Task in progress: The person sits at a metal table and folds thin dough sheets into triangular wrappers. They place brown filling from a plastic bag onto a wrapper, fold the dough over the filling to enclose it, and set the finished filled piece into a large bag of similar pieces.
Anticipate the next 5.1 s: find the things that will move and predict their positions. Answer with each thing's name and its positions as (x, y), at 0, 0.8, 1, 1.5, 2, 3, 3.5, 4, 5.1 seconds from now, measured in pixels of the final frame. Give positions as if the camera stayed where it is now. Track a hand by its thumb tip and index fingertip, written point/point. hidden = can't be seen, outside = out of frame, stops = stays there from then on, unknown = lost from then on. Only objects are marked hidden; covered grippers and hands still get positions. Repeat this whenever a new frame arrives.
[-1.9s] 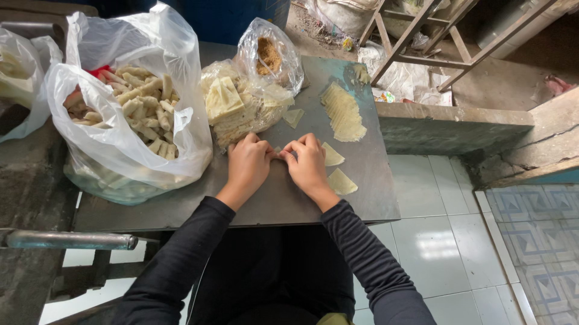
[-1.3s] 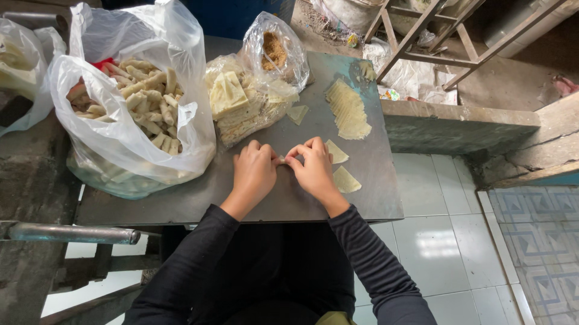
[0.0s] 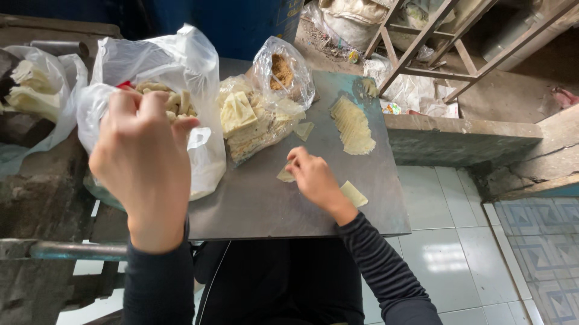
small plastic spoon: hidden hidden (290, 67) (313, 93) (304, 173) (308, 170) hidden hidden hidden
left hand: (187, 111)/(159, 102) (285, 172)/(280, 173) (291, 176)/(281, 167) (275, 178)/(272, 169) (273, 179)/(269, 171) (271, 175)/(272, 171) (280, 179)/(279, 172) stops
right hand: (290, 165)/(292, 158) (281, 64)/(282, 62) (298, 63)/(294, 66) (344, 93)/(336, 93) (327, 170)/(318, 169) (331, 174)/(324, 171) (306, 126)/(309, 117) (299, 177)/(302, 176) (289, 177)/(292, 171)

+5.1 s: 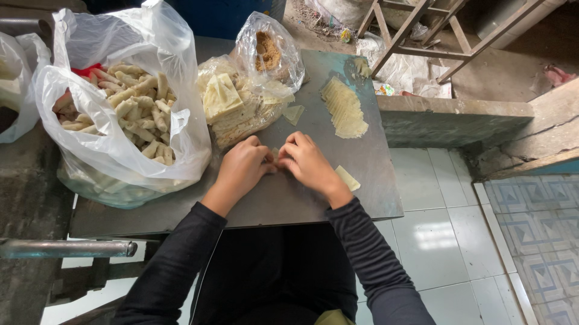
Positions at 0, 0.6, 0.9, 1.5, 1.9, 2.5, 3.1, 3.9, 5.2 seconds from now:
triangular dough wrapper: (347, 179) (347, 179) (347, 179) (347, 179) (347, 179) (335, 177) (289, 166) (290, 168) (289, 173)
left hand: (272, 167)/(268, 162) (270, 160)/(268, 158) (271, 153)/(270, 150) (268, 151)/(261, 148) (277, 157)/(267, 154) (158, 98)/(132, 69) (278, 179)/(266, 177) (273, 169)/(271, 164) (276, 179)/(271, 173)
right hand: (280, 162)/(284, 156) (282, 165)/(285, 158) (280, 149)/(285, 146) (279, 148)/(285, 142) (320, 181)/(329, 171) (330, 182)/(334, 182) (315, 125)/(317, 120) (363, 104)/(346, 92) (333, 155)/(309, 148)

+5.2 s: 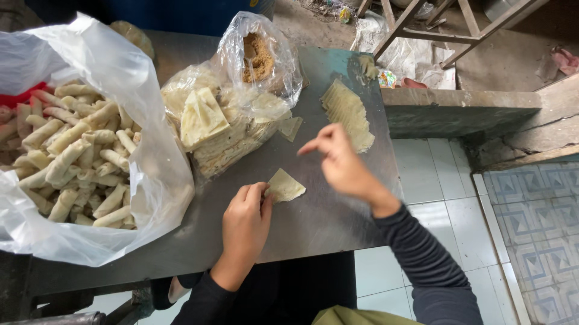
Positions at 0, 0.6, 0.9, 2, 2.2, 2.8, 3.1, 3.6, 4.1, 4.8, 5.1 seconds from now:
small plastic spoon: hidden hidden hidden (265, 48) (272, 45) (271, 55) (277, 56) (309, 89) (302, 174) (308, 187) (313, 98)
left hand: (271, 194)/(265, 187) (274, 192)/(268, 184) (272, 188)/(268, 181) (271, 188)/(270, 180) (271, 187)/(269, 180) (272, 187)/(269, 180) (271, 186)/(269, 179) (270, 183)/(263, 174) (268, 180)/(261, 168) (263, 173)/(265, 169) (274, 179)/(272, 172)
right hand: (333, 164)/(307, 156) (311, 182)/(293, 173) (305, 120)/(308, 96) (267, 39)/(264, 40) (270, 40)/(270, 39) (287, 50)/(279, 53) (303, 48)/(288, 54) (354, 88)/(338, 88) (332, 173)/(318, 171) (335, 200)/(323, 198) (355, 113)/(341, 105)

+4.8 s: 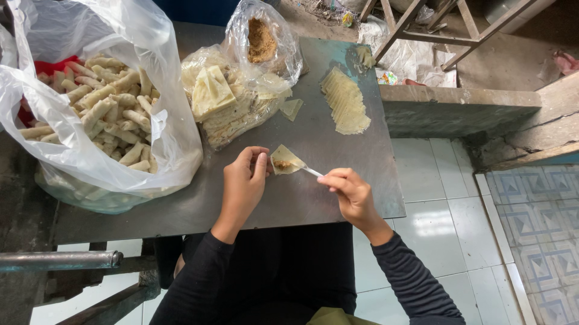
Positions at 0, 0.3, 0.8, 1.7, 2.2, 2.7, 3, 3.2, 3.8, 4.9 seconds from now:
triangular dough wrapper: (286, 161) (288, 160) (288, 161) (281, 153) (278, 155) (278, 143) (278, 145) (278, 140) (279, 133) hidden
small plastic spoon: (308, 170) (313, 84) hidden hidden hidden hidden hidden hidden hidden hidden
left hand: (266, 156)/(268, 152) (276, 162)/(274, 154) (279, 167)/(278, 164) (274, 161)/(273, 162) (272, 151)/(271, 150) (277, 148)/(268, 142) (275, 152)/(273, 149) (276, 141)/(269, 139) (270, 119)/(265, 116) (248, 111)/(254, 106)
right hand: (334, 183)/(322, 179) (353, 98)/(339, 91) (305, 154)/(308, 145) (286, 168)/(281, 160) (284, 152)/(283, 146) (282, 146)/(287, 142) (284, 152)/(287, 148) (282, 138)/(288, 138) (283, 125)/(288, 123) (339, 131)/(340, 124)

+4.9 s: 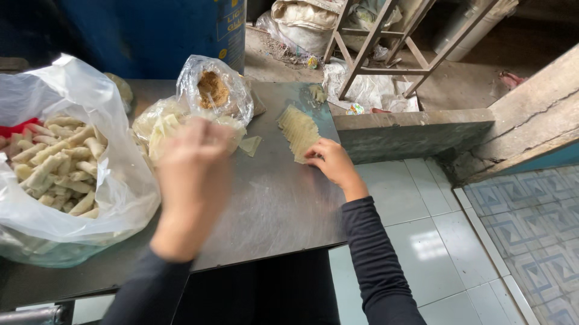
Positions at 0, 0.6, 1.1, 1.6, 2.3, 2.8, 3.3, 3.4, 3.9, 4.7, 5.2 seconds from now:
perforated triangular dough wrapper: (308, 153) (326, 135) (255, 182) (253, 194) (228, 202) stops
triangular dough wrapper: hidden hidden hidden (295, 152) (278, 179) stops
small dough wrapper piece: hidden hidden hidden hidden (247, 142) (254, 187) (251, 250) (242, 245) (229, 198) (244, 196) (241, 196)
small dough wrapper piece: hidden hidden hidden hidden hidden hidden (277, 255) (293, 237) (295, 171) (296, 178) (296, 178)
left hand: (211, 152)/(216, 146) (296, 152)/(296, 151) (251, 176)/(255, 178) (244, 191)/(248, 180) (234, 189)/(214, 159) (256, 190)/(257, 186) (257, 244)/(259, 247) (237, 230)/(241, 231) (239, 207)/(229, 194) (238, 200)/(230, 180) (237, 194)/(236, 186)
right hand: (307, 161)/(308, 155) (333, 130)/(332, 128) (266, 184)/(263, 183) (308, 160)/(306, 156) (256, 137)/(254, 136) (263, 189)/(262, 185) (286, 248)/(284, 249) (302, 229)/(298, 231) (302, 170)/(302, 166) (249, 187)/(250, 183) (248, 185)/(248, 182)

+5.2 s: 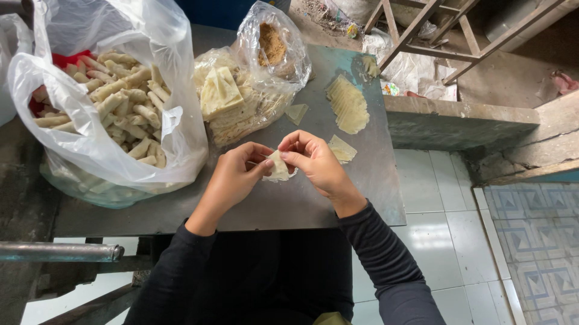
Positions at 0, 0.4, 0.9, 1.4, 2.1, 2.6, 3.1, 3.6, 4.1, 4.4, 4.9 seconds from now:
small plastic spoon: hidden hidden hidden hidden (283, 43) (308, 91) (291, 161) (298, 171) hidden hidden hidden
perforated triangular dough wrapper: (281, 175) (281, 175) (281, 175) (281, 175) (281, 175) (281, 175) (282, 168) (282, 168) (282, 168) (280, 166) (275, 164)
left hand: (271, 161)/(270, 153) (272, 167)/(264, 157) (270, 167)/(265, 166) (259, 173)/(249, 175) (269, 169)/(260, 165) (265, 168)/(258, 158) (260, 166)/(254, 156) (263, 165)/(257, 156) (268, 167)/(264, 159) (272, 170)/(267, 166) (270, 177)/(272, 171)
right hand: (284, 153)/(283, 151) (285, 161)/(284, 158) (293, 81)/(292, 74) (277, 47)/(278, 44) (296, 35)/(289, 37) (344, 91)/(334, 89) (312, 160)/(303, 158) (322, 180)/(311, 177) (285, 72)/(302, 40) (293, 166)/(298, 158) (281, 176)/(283, 161)

